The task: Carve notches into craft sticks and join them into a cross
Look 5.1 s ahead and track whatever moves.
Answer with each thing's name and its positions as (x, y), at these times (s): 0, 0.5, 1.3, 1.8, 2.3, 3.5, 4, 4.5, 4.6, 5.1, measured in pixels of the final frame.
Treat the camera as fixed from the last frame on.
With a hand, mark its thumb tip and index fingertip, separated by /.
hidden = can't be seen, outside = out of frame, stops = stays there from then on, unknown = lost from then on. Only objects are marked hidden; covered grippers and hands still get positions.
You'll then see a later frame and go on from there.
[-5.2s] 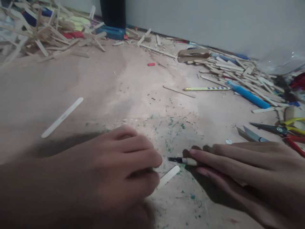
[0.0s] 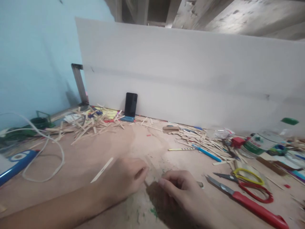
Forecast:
carving knife with olive-green handle: hidden (169, 175) (177, 179) (181, 168) (185, 163) (186, 166) (183, 165) (184, 165) (184, 165) (190, 161)
tan craft stick: (154, 170) (164, 157) (166, 173) (162, 172) hidden (166, 181) (156, 200) (153, 194) (153, 195) (164, 190)
right hand: (147, 179)/(157, 196) (162, 165)/(166, 167) (169, 180)/(172, 177) (172, 156)/(170, 158) (168, 151)/(164, 160) (165, 155)/(165, 161) (162, 158)/(164, 161) unknown

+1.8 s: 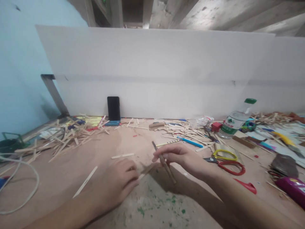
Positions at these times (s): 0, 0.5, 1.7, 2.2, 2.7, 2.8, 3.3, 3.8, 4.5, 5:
carving knife with olive-green handle: (164, 163) (169, 158) (171, 161) (169, 160) (169, 160) (170, 160) (174, 155) (169, 174) (175, 177) (174, 178)
tan craft stick: (146, 172) hidden (147, 184) (136, 206) (136, 200) (136, 201) (147, 192) (149, 192) hidden hidden
left hand: (137, 181)/(135, 182) (133, 175)/(127, 178) (143, 200)/(148, 193) (132, 187)/(141, 196) (132, 175)/(136, 178) (132, 177)/(135, 181) (137, 180)/(134, 185) (140, 186)/(138, 193) unknown

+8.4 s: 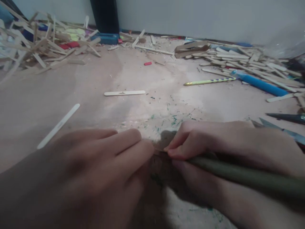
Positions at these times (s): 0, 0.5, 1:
carving knife with olive-green handle: (241, 174) (243, 180) (250, 180)
left hand: (137, 168)/(153, 168) (139, 171)/(145, 163) (141, 162)/(133, 171)
right hand: (171, 163)/(179, 181) (122, 169)/(141, 156) (164, 161)/(160, 167)

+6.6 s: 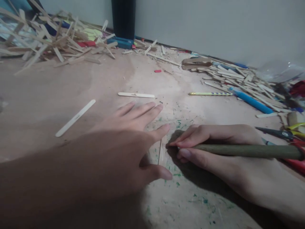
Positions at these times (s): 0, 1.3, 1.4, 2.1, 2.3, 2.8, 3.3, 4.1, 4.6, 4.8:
carving knife with olive-green handle: (238, 150) (240, 145) (234, 146) (238, 154) (235, 154) (234, 156) (235, 155) (244, 158) (248, 173) (246, 174)
tan craft stick: (162, 153) (159, 166) (158, 164) (162, 153) (163, 154) (162, 154) (164, 154) (164, 153) (162, 155) (162, 156)
left hand: (173, 174)/(171, 129) (147, 140)/(134, 160) (143, 141)/(132, 162) (145, 147)/(139, 168) (150, 143)/(142, 165) (149, 143)/(140, 167) (146, 142)/(141, 169) (145, 143)/(142, 167) (140, 151)/(146, 166) (137, 161)/(148, 165)
right hand: (171, 148)/(177, 154) (173, 142)/(172, 148) (173, 144)/(172, 149) (167, 159)/(167, 158) (168, 160)/(168, 158) (170, 158)/(168, 164) (144, 176)/(156, 155) (143, 184)/(159, 164) (167, 158)/(170, 172) (164, 157)/(169, 170)

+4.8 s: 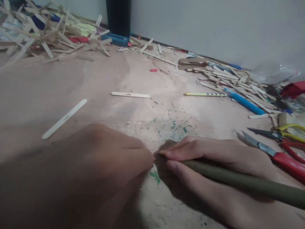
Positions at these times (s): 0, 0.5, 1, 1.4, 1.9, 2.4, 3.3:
carving knife with olive-green handle: (236, 179) (228, 175) (224, 176) (217, 185) (229, 194) (245, 181) (225, 164)
tan craft stick: (155, 158) (155, 158) (156, 158) (157, 159) (156, 158) (154, 159) (152, 153)
right hand: (156, 161)/(161, 175) (158, 159)/(166, 172) (158, 160)/(173, 174) (164, 160)/(177, 183) (165, 163)/(171, 189) (163, 157)/(167, 179) (159, 156)/(161, 158)

